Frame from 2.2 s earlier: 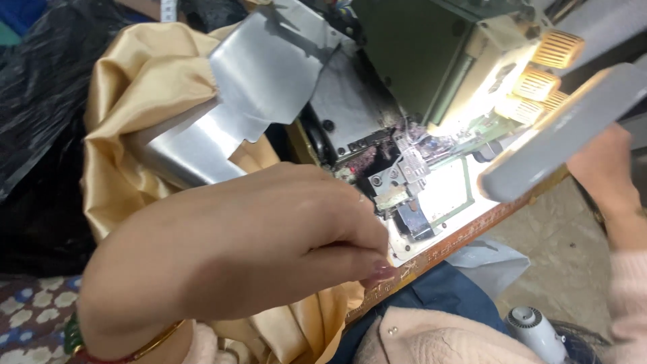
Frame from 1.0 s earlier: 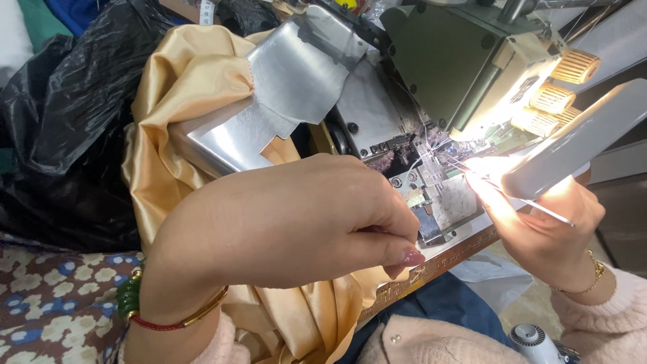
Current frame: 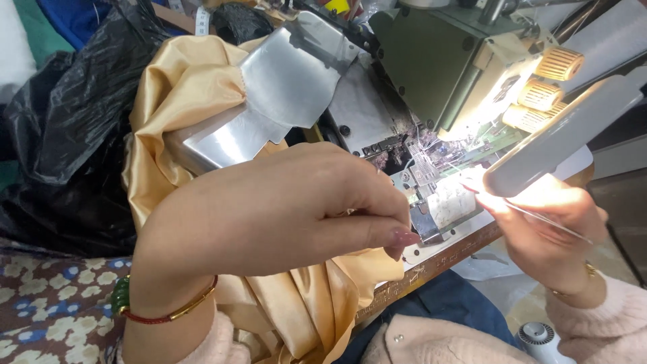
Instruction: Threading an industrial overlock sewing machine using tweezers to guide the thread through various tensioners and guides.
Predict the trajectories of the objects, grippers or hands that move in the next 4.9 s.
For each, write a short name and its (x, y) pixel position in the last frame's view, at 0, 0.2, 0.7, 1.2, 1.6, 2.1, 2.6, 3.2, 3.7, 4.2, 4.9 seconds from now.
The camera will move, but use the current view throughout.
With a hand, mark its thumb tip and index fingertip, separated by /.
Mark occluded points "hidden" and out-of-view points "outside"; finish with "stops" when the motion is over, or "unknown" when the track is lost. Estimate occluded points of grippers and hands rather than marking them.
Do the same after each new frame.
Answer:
long metal tweezers: (518, 207) (513, 206) hidden hidden hidden (512, 197) (500, 202) (487, 205) (470, 208) (459, 205) (567, 240)
white sewing thread: hidden hidden hidden hidden hidden (396, 219) (409, 211) (416, 205) (413, 208) (411, 206) (454, 236)
left hand: (402, 229)/(386, 265) (415, 237)/(394, 272) (420, 261)/(404, 290) (414, 262)/(390, 287) (412, 252)/(401, 278) (391, 224)/(373, 255) (404, 228)/(375, 255) (413, 227)/(380, 256) (414, 227)/(381, 256) (409, 224)/(364, 248) (478, 337)/(414, 329)
right hand: (482, 190)/(507, 200) (473, 184)/(497, 194) (592, 97)/(584, 84) (540, 59)/(526, 70) (616, 149)/(606, 136) (484, 189)/(507, 182) (476, 189)/(496, 192) (468, 189)/(486, 188) (451, 190)/(482, 213) (453, 203)/(463, 206) (584, 248)/(562, 241)

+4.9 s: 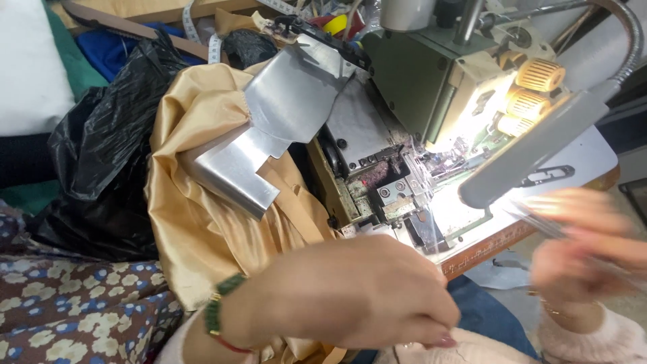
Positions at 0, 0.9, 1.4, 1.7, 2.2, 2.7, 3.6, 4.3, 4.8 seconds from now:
long metal tweezers: (571, 241) hidden hidden hidden (561, 208) (520, 186) (514, 212) (498, 184) (483, 199)
white sewing thread: (436, 238) (461, 248) (458, 246) (453, 249) (450, 227) (447, 217) (447, 225) stops
left hand: (456, 335)/(398, 326) (442, 326)/(439, 331) (428, 319)/(433, 324) (427, 320)/(431, 335) (442, 317)/(440, 336) (441, 315)/(439, 334) (435, 319)/(435, 334) (432, 319)/(434, 335) (442, 317)/(441, 331)

